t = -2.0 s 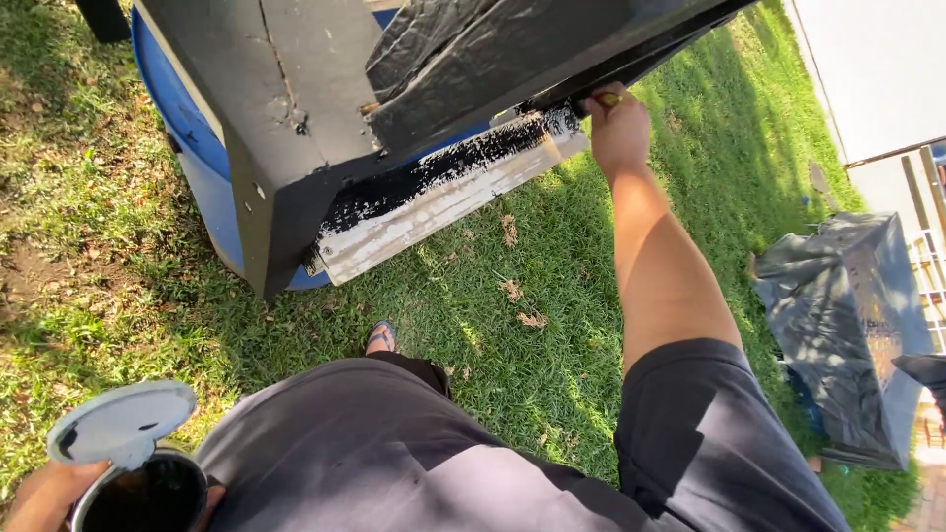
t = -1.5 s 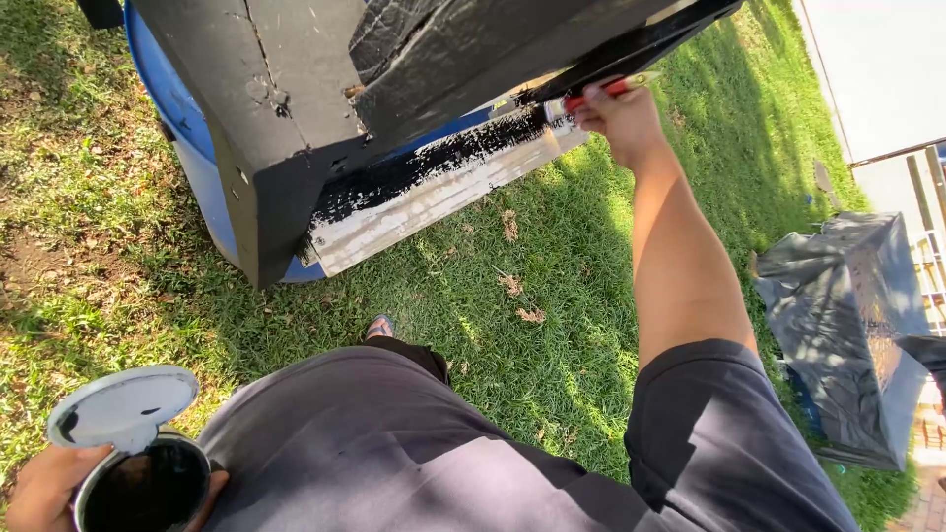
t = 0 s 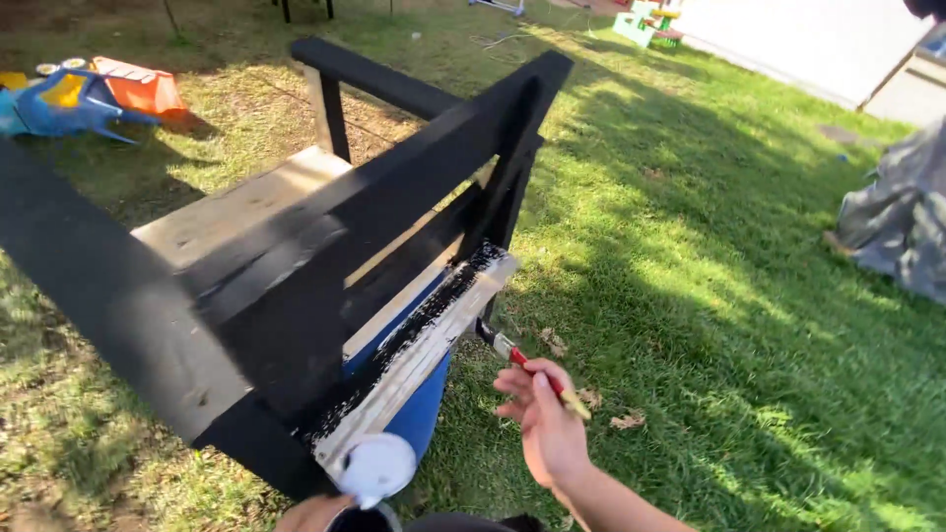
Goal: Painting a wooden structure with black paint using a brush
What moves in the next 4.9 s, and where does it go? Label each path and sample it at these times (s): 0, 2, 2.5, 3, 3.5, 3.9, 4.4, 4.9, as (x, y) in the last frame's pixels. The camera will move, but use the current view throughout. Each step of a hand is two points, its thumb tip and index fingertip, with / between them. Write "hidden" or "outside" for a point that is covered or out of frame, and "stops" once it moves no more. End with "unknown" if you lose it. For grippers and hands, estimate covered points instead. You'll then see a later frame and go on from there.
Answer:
red-handled paintbrush: (523, 361) (651, 271) (654, 275) (641, 287) (589, 329) (523, 358) (609, 456) (544, 408)
black paint jar with white flip lid: (364, 520) (684, 291) (684, 297) (673, 308) (635, 350) (585, 406) (455, 489) (485, 440)
left hand: (361, 505)/(371, 477) (674, 330)/(680, 323) (688, 355)/(698, 352) unknown
right hand: (535, 372)/(525, 361) (683, 273)/(673, 274) (678, 271)/(673, 275) (668, 283)/(659, 286) (630, 318)/(610, 324) (557, 349)/(539, 345) (627, 445)/(629, 468) (560, 423)/(518, 421)

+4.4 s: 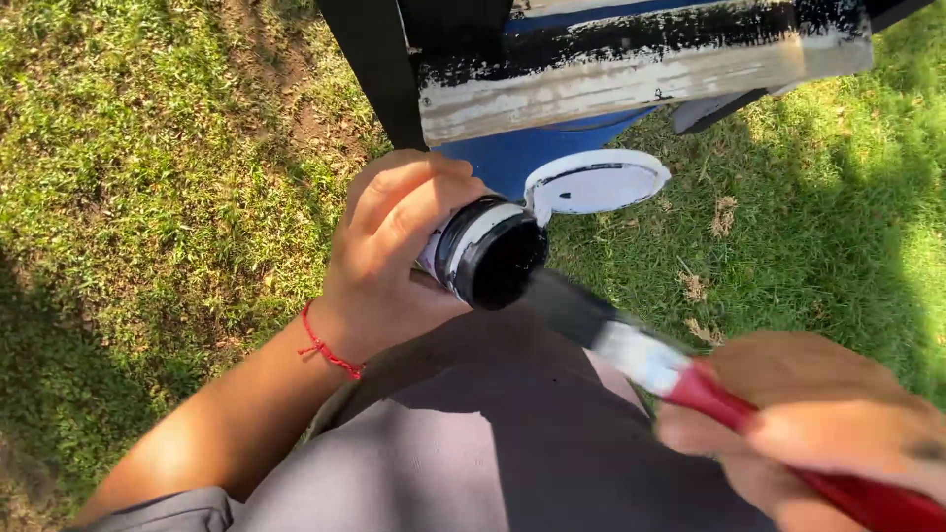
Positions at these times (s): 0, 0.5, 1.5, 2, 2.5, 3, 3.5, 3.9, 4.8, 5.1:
red-handled paintbrush: (707, 393) (694, 267) outside (901, 13) outside outside (801, 16) outside outside outside
black paint jar with white flip lid: (485, 251) (569, 233) (575, 156) (533, 201) (512, 215) (495, 217) (498, 212) (501, 213) (434, 227) (376, 234)
left hand: (506, 250)/(474, 190) (589, 230)/(557, 181) (608, 200)/(570, 122) (566, 241)/(527, 156) (548, 251)/(516, 174) (531, 253)/(495, 168) (529, 250)/(496, 166) (532, 252)/(501, 169) (471, 262)/(438, 183) (408, 277)/(380, 194)
right hand: (758, 415)/(715, 424) (700, 309)/(635, 249) outside (925, 8)/(902, 4) outside outside (834, 10)/(819, 16) outside outside outside

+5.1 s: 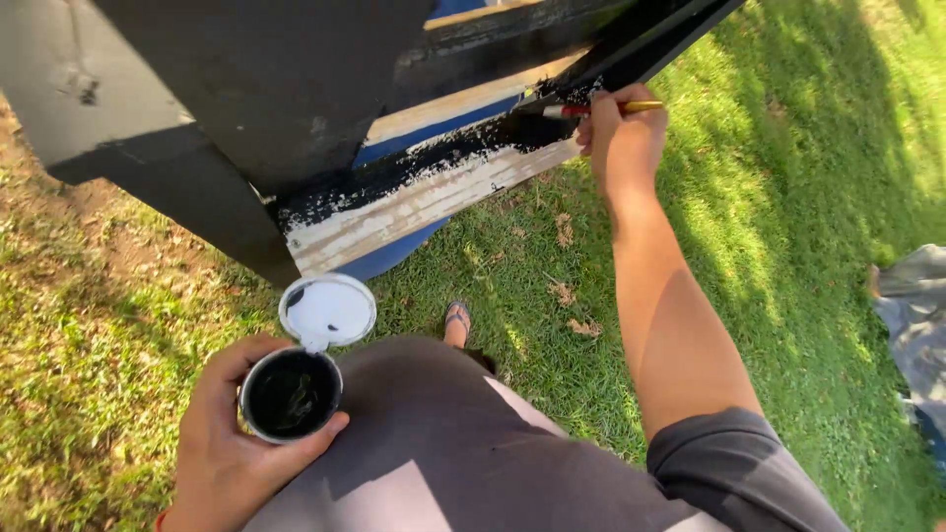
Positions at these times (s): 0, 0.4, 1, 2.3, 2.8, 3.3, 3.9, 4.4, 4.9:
red-handled paintbrush: (582, 111) (537, 134) (560, 115) (475, 140) (451, 164) (550, 115) (568, 115) (653, 70) (630, 112)
black paint jar with white flip lid: (291, 393) (264, 420) (255, 406) (234, 404) (237, 404) (234, 410) (272, 397) (331, 361) (363, 338)
left hand: (337, 423)/(283, 352) (315, 451)/(264, 380) (306, 437)/(254, 365) (282, 437)/(229, 364) (283, 439)/(230, 364) (281, 441)/(230, 368) (315, 428)/(272, 358) (374, 391)/(330, 325) (402, 367)/(357, 301)
right hand: (595, 106)/(589, 114) (549, 126)/(543, 134) (571, 114)/(568, 107) (483, 128)/(474, 140) (472, 151)/(459, 156) (550, 119)/(544, 116) (593, 99)/(582, 103) (653, 75)/(649, 82) (630, 109)/(625, 115)

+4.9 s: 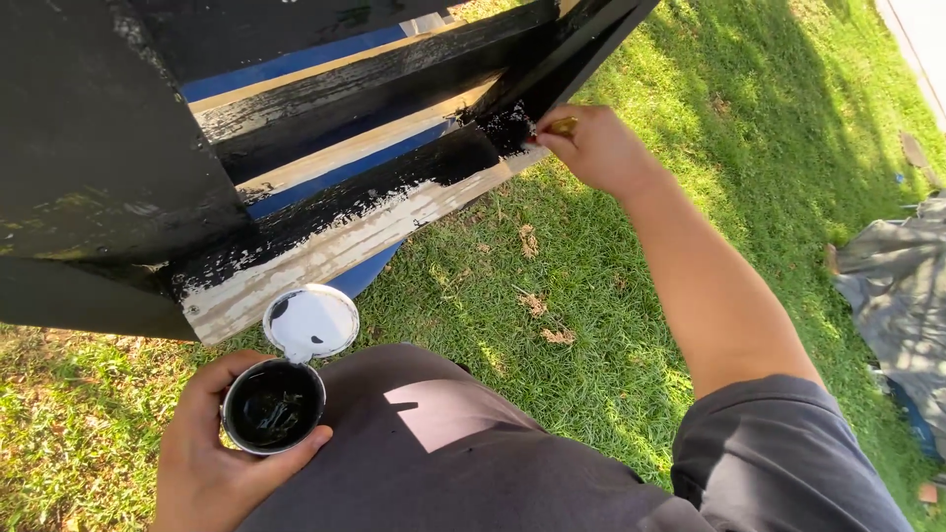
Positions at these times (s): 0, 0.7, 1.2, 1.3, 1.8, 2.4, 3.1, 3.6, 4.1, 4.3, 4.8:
red-handled paintbrush: (544, 133) (555, 128) (560, 117) (566, 116) (555, 130) (551, 116) (560, 113) (586, 111) (575, 125) (582, 113) (583, 121)
black paint jar with white flip lid: (273, 405) (334, 370) (427, 321) (434, 320) (466, 298) (465, 294) (462, 298) (461, 296) (465, 297) stops
left hand: (320, 432)/(265, 364) (379, 393)/(320, 332) (465, 344)/(406, 290) (472, 338)/(412, 290) (503, 313)/(448, 271) (502, 311)/(445, 268) (499, 315)/(441, 273) (501, 312)/(443, 269) (502, 315)/(447, 270) stops
right hand: (543, 130)/(541, 136) (565, 122)/(552, 121) (561, 129)/(562, 120) (568, 125)/(565, 123) (554, 137)/(553, 132) (557, 114)/(557, 119) (566, 110)/(561, 116) (579, 117)/(576, 117) (575, 123)/(578, 139) (577, 117)/(571, 125) (573, 127)/(570, 134)

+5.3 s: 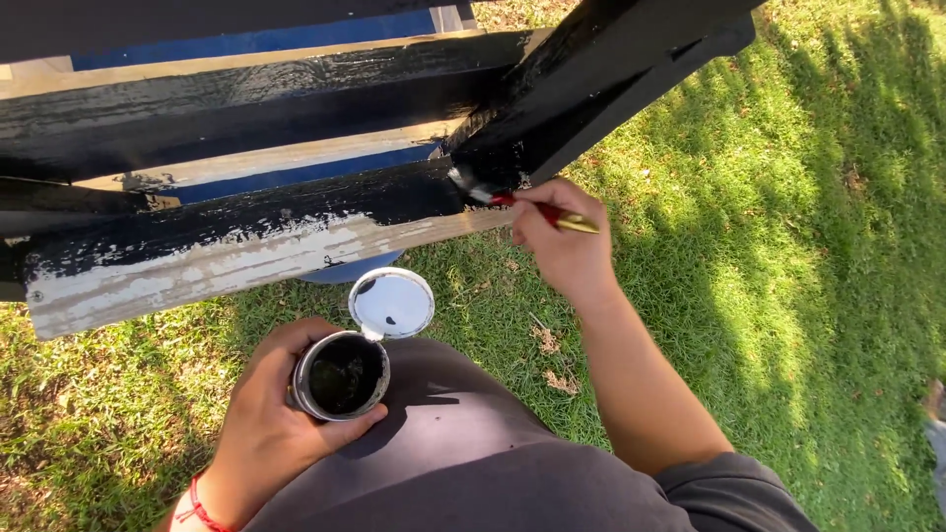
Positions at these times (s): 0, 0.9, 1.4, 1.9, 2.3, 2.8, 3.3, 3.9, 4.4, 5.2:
red-handled paintbrush: (514, 202) (496, 358) (505, 356) (552, 288) (605, 230) (566, 202) (574, 233) (608, 197) (572, 253) (517, 244)
black paint jar with white flip lid: (341, 375) (395, 317) (421, 323) (421, 304) (364, 309) (347, 328) (325, 335) (315, 340) (314, 353) (207, 365)
left hand: (377, 412)/(336, 336) (408, 311)/(378, 272) (431, 312)/(410, 279) (433, 306)/(404, 260) (397, 328)/(350, 277) (382, 353)/(330, 290) (359, 362)/(305, 294) (346, 369)/(304, 298) (351, 378)/(301, 308) (234, 415)/(199, 305)
right hand: (520, 207)/(516, 206) (471, 375)/(472, 344) (460, 361)/(464, 345) (595, 260)/(569, 283) (624, 227)/(610, 226) (559, 200)/(554, 203) (577, 227)/(577, 242) (626, 187)/(619, 195) (588, 256)/(577, 262) (519, 245)/(506, 256)

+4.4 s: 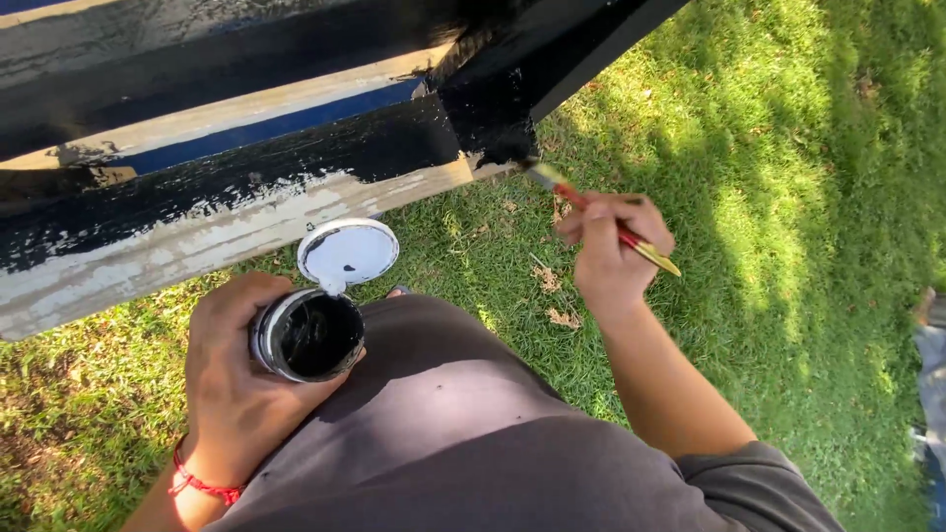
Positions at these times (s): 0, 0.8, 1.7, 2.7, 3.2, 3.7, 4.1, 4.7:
red-handled paintbrush: (579, 199) (519, 195) (466, 212) (538, 135) (529, 147) (473, 179) (402, 178) (429, 191)
black paint jar with white flip lid: (309, 335) (193, 363) (154, 386) (112, 417) (100, 434) (89, 450) (76, 458) (33, 469)
left hand: (353, 355)/(287, 289) (234, 410)/(170, 300) (205, 427)/(156, 344) (165, 455)/(104, 369) (157, 468)/(92, 383) (148, 481)/(80, 395) (137, 491)/(68, 406) (95, 505)/(23, 415)
right hand: (597, 202)/(585, 209) (521, 196)/(507, 210) (486, 204)/(472, 216) (527, 139)/(521, 136) (528, 141)/(509, 143) (500, 146)/(474, 177) (403, 167)/(406, 194) (437, 163)/(426, 191)

